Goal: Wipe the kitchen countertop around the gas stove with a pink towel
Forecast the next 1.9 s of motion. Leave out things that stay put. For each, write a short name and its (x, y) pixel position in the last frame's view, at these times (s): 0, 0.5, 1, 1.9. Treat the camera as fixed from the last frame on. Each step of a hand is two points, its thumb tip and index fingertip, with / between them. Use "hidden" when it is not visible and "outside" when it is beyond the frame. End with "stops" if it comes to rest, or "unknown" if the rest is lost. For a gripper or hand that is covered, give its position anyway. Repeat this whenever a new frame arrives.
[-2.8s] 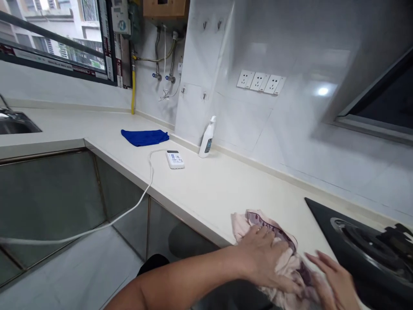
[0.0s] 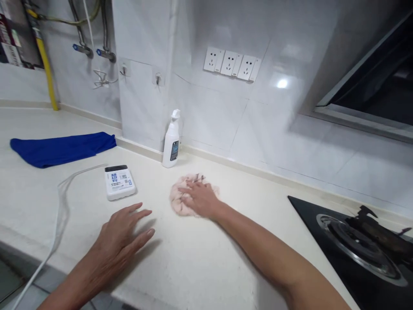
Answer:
pink towel: (191, 195) (277, 201) (318, 271) (318, 281)
right hand: (181, 200)/(179, 191) (268, 197)/(268, 194) (303, 267)/(308, 258) (357, 263)/(335, 248)

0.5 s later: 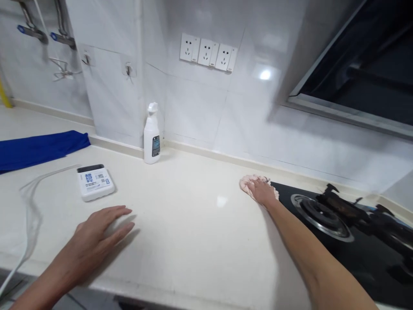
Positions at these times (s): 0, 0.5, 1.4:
pink towel: (257, 186) (287, 240) (285, 248)
right hand: (249, 184)/(250, 181) (275, 239)/(280, 231) (313, 228)/(299, 219)

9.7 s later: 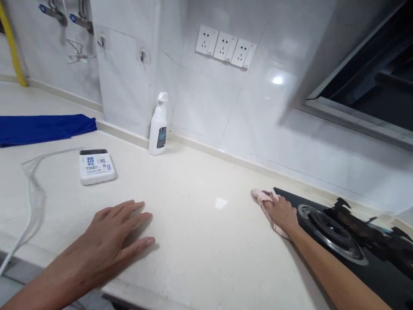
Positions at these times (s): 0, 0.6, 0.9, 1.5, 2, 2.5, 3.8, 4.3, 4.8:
pink towel: (269, 207) (228, 195) (207, 256) (273, 211) (229, 178) (158, 199) hidden outside outside
left hand: (146, 239)/(150, 219) (150, 233)/(151, 220) (148, 232)/(149, 216) (147, 235)/(149, 216) (147, 233)/(149, 217) (145, 225)/(146, 194) unknown
right hand: (266, 200)/(268, 195) (225, 197)/(223, 186) (214, 277)/(201, 254) (276, 214)/(273, 205) (227, 176)/(228, 173) (153, 215)/(146, 201) unknown

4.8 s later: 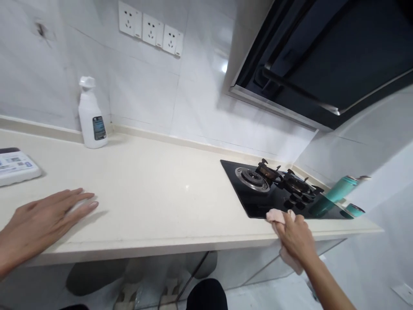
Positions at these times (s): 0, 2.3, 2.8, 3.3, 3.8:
pink towel: (283, 227) (229, 218) (215, 178) (192, 161) (119, 162)
right hand: (278, 225)/(278, 217) (230, 230)/(233, 211) (211, 179)/(217, 171) (184, 159)/(189, 156) (117, 168)/(123, 161)

